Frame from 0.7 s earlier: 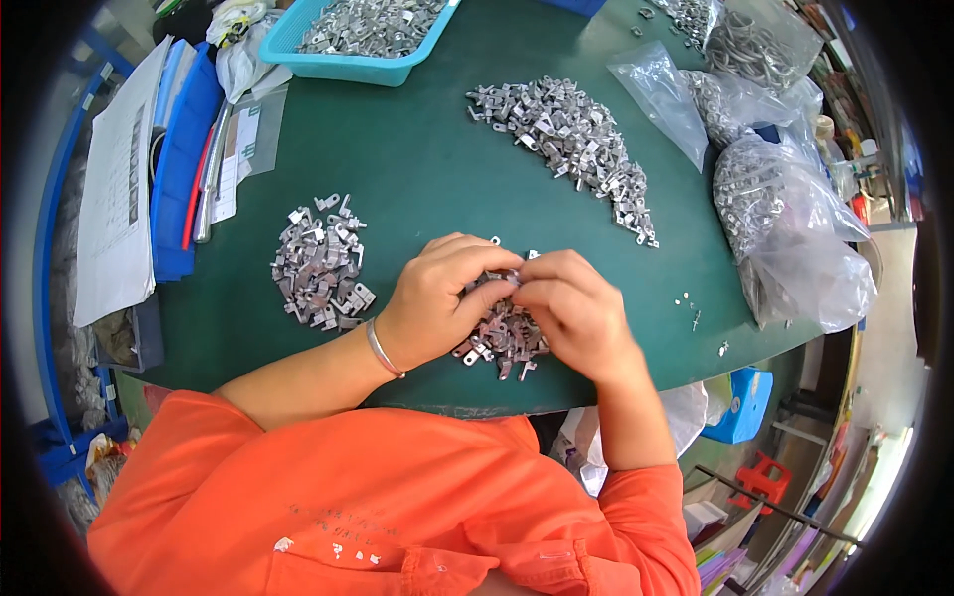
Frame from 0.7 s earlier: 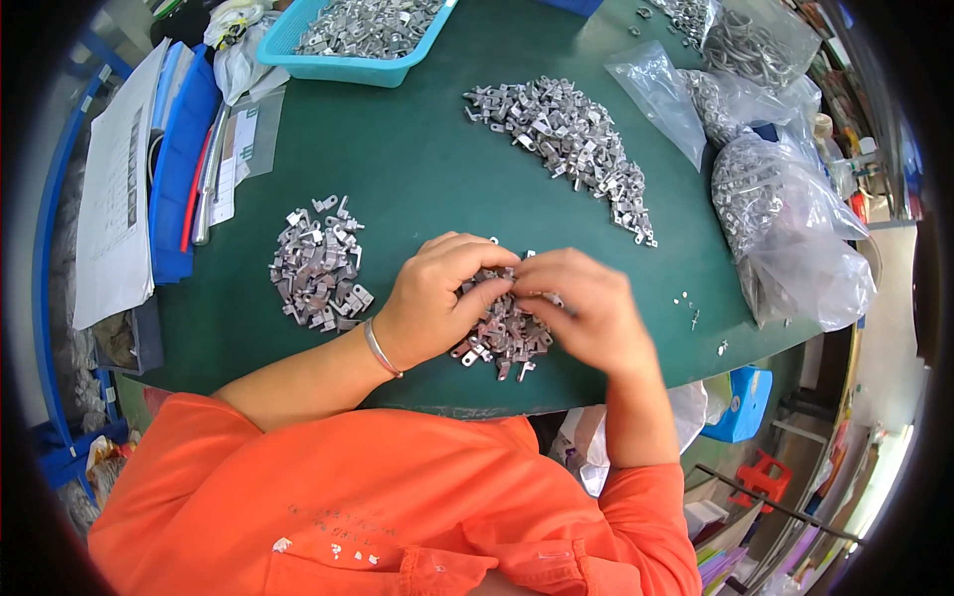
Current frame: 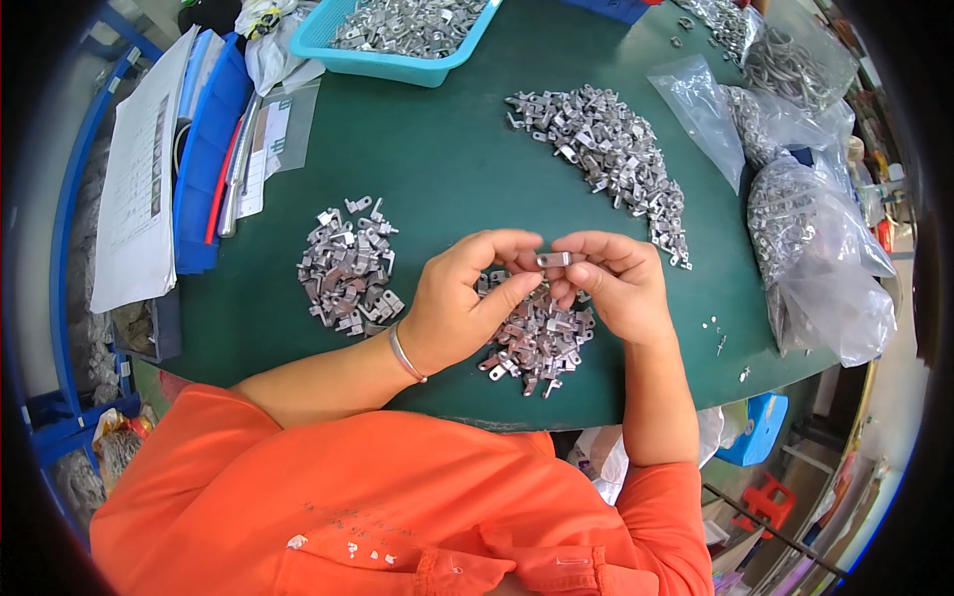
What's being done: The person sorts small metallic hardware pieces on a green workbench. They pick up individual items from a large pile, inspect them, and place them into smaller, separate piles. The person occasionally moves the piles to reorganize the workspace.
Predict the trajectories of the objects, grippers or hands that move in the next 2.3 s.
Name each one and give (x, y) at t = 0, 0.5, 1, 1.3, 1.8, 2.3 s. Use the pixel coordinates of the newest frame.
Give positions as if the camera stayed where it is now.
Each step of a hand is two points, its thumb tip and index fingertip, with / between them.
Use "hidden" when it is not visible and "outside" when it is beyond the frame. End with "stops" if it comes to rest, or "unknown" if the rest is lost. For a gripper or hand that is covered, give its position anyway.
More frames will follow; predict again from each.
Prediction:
small silver metal bracket: (553, 259) (562, 306) (619, 204) stops
small silver metal bracket: hidden hidden hidden (566, 253) (610, 222) hidden
small silver metal bracket: hidden hidden hidden hidden (551, 306) (555, 279)
left hand: (534, 283)/(533, 244) (540, 314)/(545, 308) (542, 310)/(552, 303) (540, 290)/(540, 235) (537, 305)/(550, 291) (543, 305)/(539, 277)
right hand: (572, 265)/(556, 241) (582, 292)/(574, 285) (636, 204)/(640, 193) (577, 261)/(592, 241) (612, 240)/(616, 233) (563, 281)/(585, 250)

